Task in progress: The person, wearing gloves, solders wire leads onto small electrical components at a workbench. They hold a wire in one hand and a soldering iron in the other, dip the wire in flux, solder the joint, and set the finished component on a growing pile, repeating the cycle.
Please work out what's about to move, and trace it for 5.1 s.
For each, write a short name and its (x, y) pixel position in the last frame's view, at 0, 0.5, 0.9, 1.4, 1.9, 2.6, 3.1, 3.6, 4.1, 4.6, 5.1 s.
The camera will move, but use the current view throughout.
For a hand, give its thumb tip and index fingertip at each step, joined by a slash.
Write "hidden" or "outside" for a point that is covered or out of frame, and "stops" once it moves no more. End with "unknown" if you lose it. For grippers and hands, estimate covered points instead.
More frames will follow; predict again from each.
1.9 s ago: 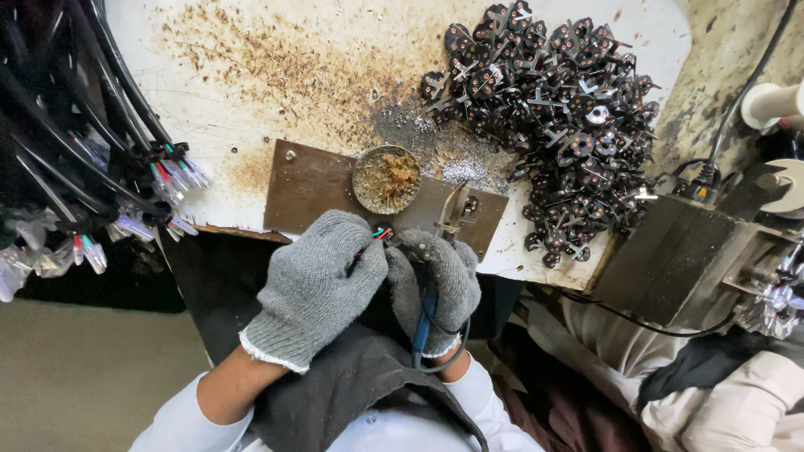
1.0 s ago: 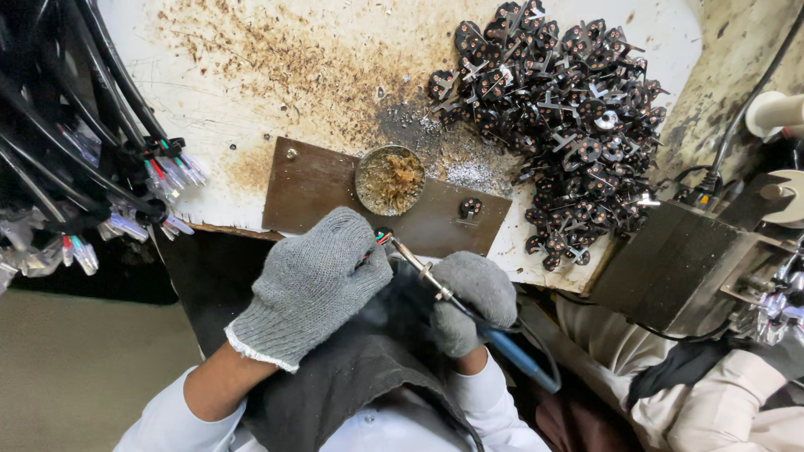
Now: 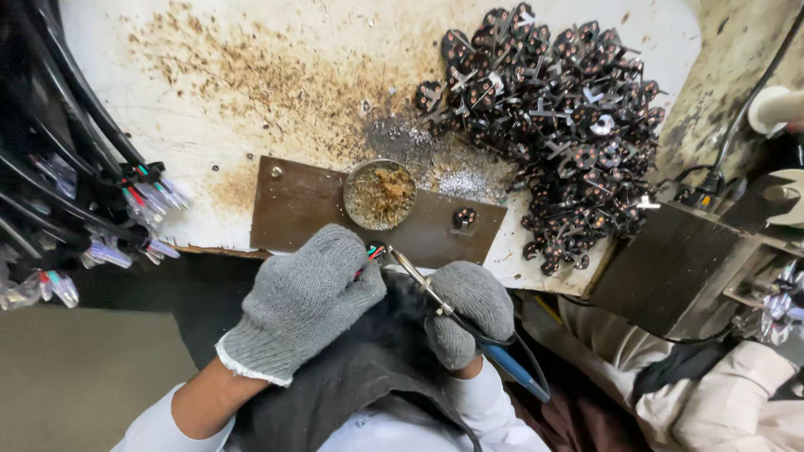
blue-handled soldering iron: (465, 326) (457, 329) (453, 314) (456, 313) (581, 357) (494, 264) (481, 282) (467, 293) (498, 266) (469, 297) (448, 281)
black cable with red and green leads: (368, 257) (368, 255) (365, 250) (362, 240) (364, 242) (341, 233) (311, 235) (325, 247) (325, 238) (394, 252) (325, 260)
small round black switch component: (376, 250) (375, 246) (376, 244) (376, 237) (377, 242) (347, 232) (321, 225) (341, 229) (342, 227) (342, 238) (342, 248)
small round black switch component: (464, 218) (464, 218) (464, 218) (464, 218) (464, 218) (469, 228) (453, 241) (398, 239) stops
left hand: (378, 273)/(357, 266) (379, 265)/(355, 267) (378, 263)/(355, 259) (377, 252)/(354, 249) (379, 258)/(353, 254) (347, 244)/(327, 249) (323, 240)/(300, 245) (340, 241)/(323, 242) (344, 239)/(322, 241) (393, 260)/(375, 267) (340, 257)/(319, 263)
right hand: (428, 305)/(431, 282) (411, 311)/(418, 279) (412, 305)/(414, 278) (418, 299)/(421, 270) (530, 278)/(530, 257) (479, 224)/(502, 211) (450, 248)/(487, 233) (434, 249)/(458, 221) (492, 223)/(498, 207) (462, 255)/(461, 249) (430, 240)/(439, 226)

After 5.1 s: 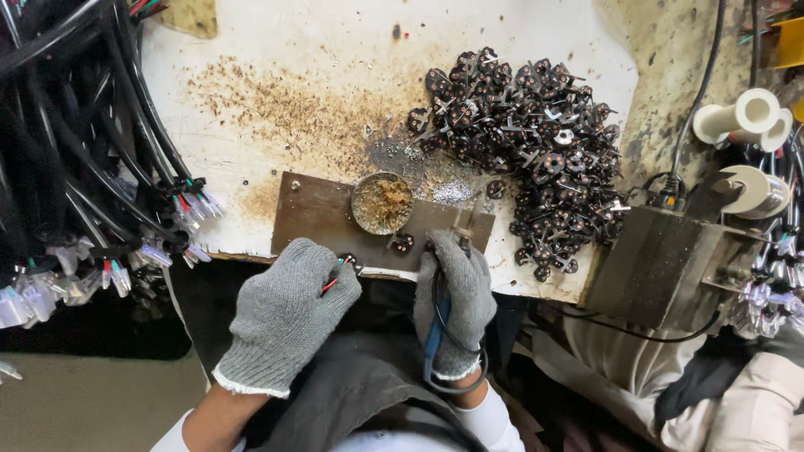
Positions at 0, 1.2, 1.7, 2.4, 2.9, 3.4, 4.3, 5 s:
blue-handled soldering iron: (446, 286) (439, 264) (475, 272) (517, 329) (448, 309) (452, 306) (453, 303) (452, 290)
black cable with red and green leads: (333, 279) outside outside outside hidden hidden hidden hidden
black cable with red and green leads: hidden hidden hidden (417, 325) (376, 309) (382, 319) (395, 328) (332, 236)
left hand: (347, 271)/(329, 276) outside (76, 133)/(62, 130) (372, 328)/(373, 305) (366, 325)/(367, 306) (380, 321)/(385, 313) (394, 339)/(390, 326) (362, 230)/(351, 230)
right hand: (427, 251)/(434, 235) (433, 228)/(445, 202) (463, 260)/(489, 242) (432, 291)/(456, 252) (397, 309)/(430, 273) (403, 313)/(435, 271) (403, 320)/(442, 271) (413, 264)/(428, 259)

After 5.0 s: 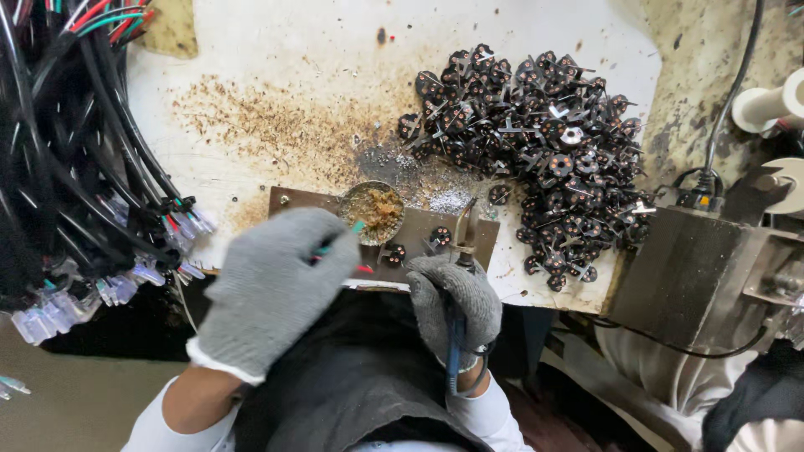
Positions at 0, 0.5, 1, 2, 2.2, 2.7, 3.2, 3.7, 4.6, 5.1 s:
blue-handled soldering iron: (456, 301) (454, 310) (486, 329) (493, 309) (495, 310) (483, 331) (456, 343) (506, 308) (466, 344) (451, 330)
black cable with red and green leads: (327, 249) (362, 278) (374, 280) (373, 277) (373, 278) (375, 277) (374, 278) (374, 275) (365, 275) (370, 312)
small round black switch component: (394, 255) (394, 255) (394, 255) (394, 255) (394, 255) (394, 255) (394, 255) (394, 255) (377, 265) (375, 287)
left hand: (357, 242)/(347, 242) (366, 289)/(359, 274) (376, 301)/(368, 282) (377, 295)/(366, 281) (376, 293)/(365, 280) (377, 297)/(366, 282) (376, 297)/(368, 281) (374, 289)/(363, 277) (375, 283)/(361, 273) (368, 335)/(374, 311)
right hand: (415, 275)/(429, 270) (421, 293)/(433, 271) (445, 325)/(444, 310) (450, 301)/(445, 294) (453, 305)/(450, 295) (437, 319)/(439, 296) (422, 342)/(428, 300) (471, 307)/(473, 290) (454, 319)/(483, 292) (403, 322)/(408, 315)

